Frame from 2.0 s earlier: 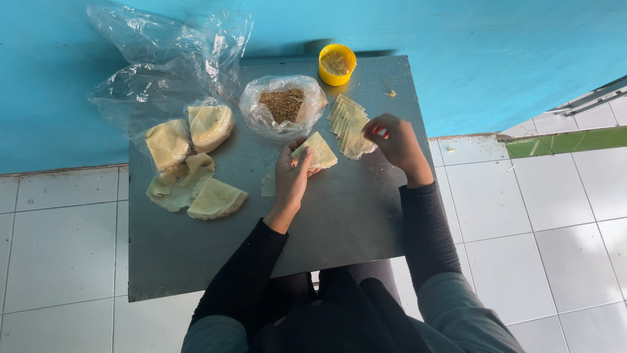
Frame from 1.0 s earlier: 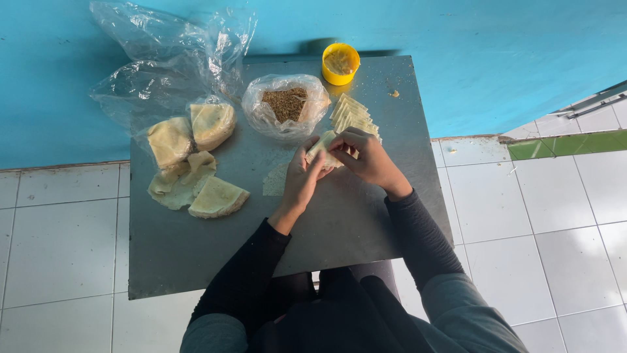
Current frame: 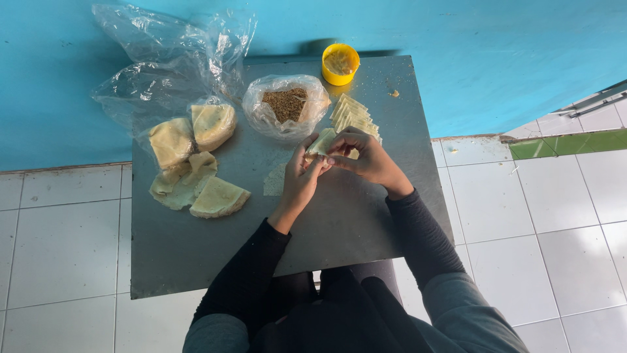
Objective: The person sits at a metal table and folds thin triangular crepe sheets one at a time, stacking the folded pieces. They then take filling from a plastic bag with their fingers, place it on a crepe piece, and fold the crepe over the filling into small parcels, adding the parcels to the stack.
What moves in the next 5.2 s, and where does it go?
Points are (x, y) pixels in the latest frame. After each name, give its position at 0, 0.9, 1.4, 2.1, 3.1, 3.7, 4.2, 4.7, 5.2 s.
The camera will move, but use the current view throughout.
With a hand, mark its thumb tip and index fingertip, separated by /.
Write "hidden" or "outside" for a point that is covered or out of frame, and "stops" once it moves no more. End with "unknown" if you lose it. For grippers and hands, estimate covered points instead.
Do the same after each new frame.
stack of triangular crepe sheets: (321, 146) (323, 155) (319, 151) (319, 152) (331, 162) (322, 152) (330, 154) (336, 165) (324, 155)
thin triangular crepe sheet: (322, 142) (319, 147) (362, 146) (359, 143) (362, 133) hidden hidden hidden hidden
thin triangular crepe sheet: hidden hidden hidden hidden (333, 153) (359, 150) (364, 152) hidden hidden
thin triangular crepe sheet: hidden hidden hidden hidden hidden hidden hidden (332, 153) (362, 155)
left hand: (322, 156)/(318, 134) (323, 153)/(318, 144) (309, 146)/(308, 139) (311, 147)/(310, 139) (330, 159)/(324, 146) (315, 149)/(312, 140) (308, 148)/(321, 141) (337, 163)/(331, 146) (316, 150)/(316, 141)
right hand: (331, 160)/(330, 153) (333, 153)/(333, 149) (370, 142)/(369, 137) (358, 161)/(355, 156) (347, 151)/(344, 146) (364, 161)/(360, 158) (348, 171)/(355, 153) (342, 162)/(340, 154) (374, 138)/(375, 134)

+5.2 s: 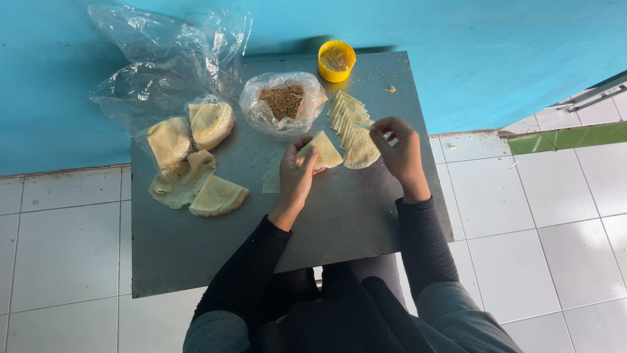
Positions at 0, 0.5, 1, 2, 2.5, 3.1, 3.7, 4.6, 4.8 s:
stack of triangular crepe sheets: (322, 152) (322, 152) (333, 153) (239, 172) (221, 189) (217, 193) stops
thin triangular crepe sheet: hidden hidden (335, 146) (356, 155) (356, 157) (370, 158) stops
left hand: (314, 147)/(314, 139) (314, 148)/(312, 139) (318, 151)/(329, 138) (228, 168)/(222, 153) (208, 187)/(195, 177) (287, 177)/(270, 158) (371, 168)/(353, 139) stops
right hand: (372, 134)/(372, 130) (362, 168)/(362, 163) (336, 163)/(340, 153) (366, 163)/(361, 161) (364, 166)/(362, 163) (351, 121)/(357, 85) (327, 89)/(323, 58) (326, 88)/(333, 62) (328, 86)/(338, 54)

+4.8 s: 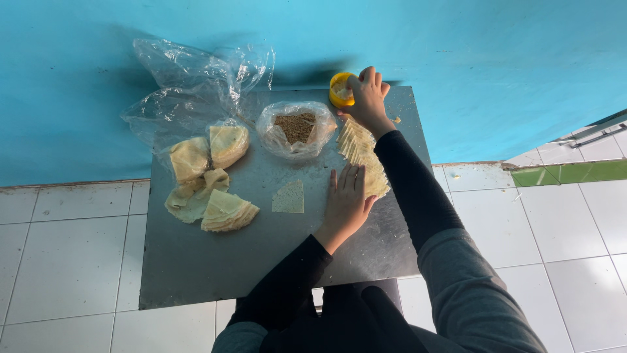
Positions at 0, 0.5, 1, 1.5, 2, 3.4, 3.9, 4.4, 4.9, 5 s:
left hand: (377, 196)/(362, 167) (377, 195)/(362, 166) (377, 195)/(363, 167) (378, 195)/(363, 167) (377, 196)/(361, 167) (376, 189)/(347, 149) (376, 190)/(342, 148) stops
right hand: (337, 114)/(347, 87) (355, 111)/(358, 90) (350, 109)/(347, 102) (350, 91)/(350, 76) (363, 110)/(361, 89) (386, 185)/(369, 169) (396, 169)/(367, 166) (393, 172)/(364, 175) (379, 145)/(351, 147) (381, 137)/(350, 138)

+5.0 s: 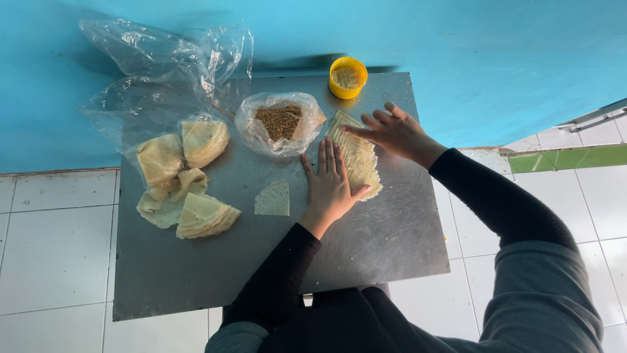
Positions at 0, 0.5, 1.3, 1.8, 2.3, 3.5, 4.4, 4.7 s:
right hand: (375, 127)/(342, 128) (382, 156)/(344, 137) (380, 137)/(346, 147) (372, 124)/(339, 123) (375, 121)/(339, 111) (375, 112)/(348, 102) (387, 86)/(375, 54) (364, 91)/(360, 75)

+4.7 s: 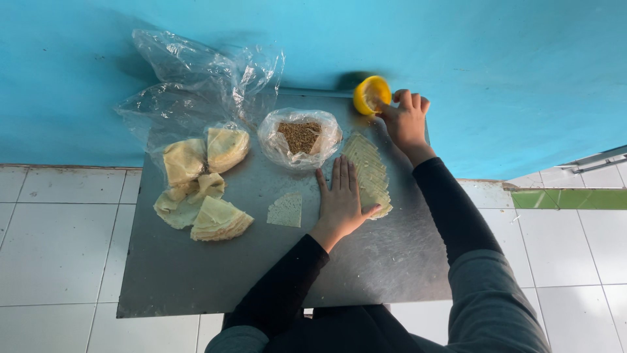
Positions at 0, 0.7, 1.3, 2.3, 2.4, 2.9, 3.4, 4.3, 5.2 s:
thin triangular crepe sheet: (375, 199) (375, 199) (371, 200) (372, 186) (373, 185) (376, 188) (397, 185) (321, 205) (321, 205)
left hand: (380, 206)/(349, 162) (380, 207)/(348, 162) (358, 209)/(349, 198) (352, 187)/(348, 179) (335, 190)/(329, 180) (367, 194)/(369, 185) (339, 193)/(340, 185) (212, 177)/(207, 170) (307, 199)/(297, 193)
right hand: (379, 116)/(376, 100) (387, 119)/(397, 97) (394, 203)/(367, 201) (388, 185)/(397, 171) (391, 181)/(401, 166) (382, 184)/(390, 167) (404, 174)/(415, 157) (350, 192)/(354, 174) (333, 123)/(344, 108)

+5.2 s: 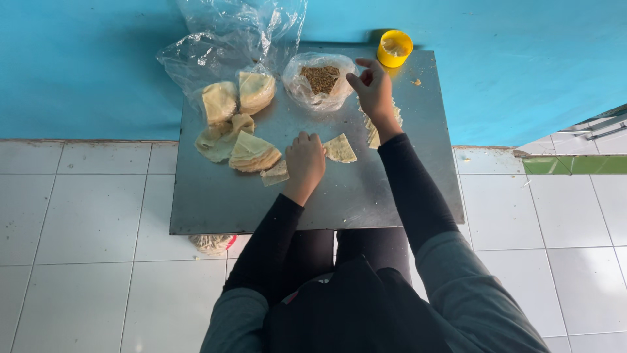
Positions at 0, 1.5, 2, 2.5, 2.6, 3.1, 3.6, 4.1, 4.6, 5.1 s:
small clear plastic spoon: hidden (357, 147) (362, 153) (351, 87) (326, 74) hidden hidden hidden hidden hidden
left hand: (325, 149)/(315, 143) (327, 158)/(319, 149) (323, 159)/(317, 148) (331, 157)/(325, 149) (330, 156)/(326, 148) (334, 163)/(333, 161) (333, 168)/(334, 163) (330, 166)/(333, 161) (330, 162)/(331, 159) (331, 154)/(327, 151)
right hand: (348, 75)/(358, 61) (378, 140)/(370, 141) (375, 155)/(370, 155) (372, 92)/(362, 89) (344, 85)/(340, 73) (354, 158)/(356, 154) (352, 158)/(353, 154) (350, 163)/(352, 149) (340, 170)/(338, 157) (340, 146)/(338, 145)

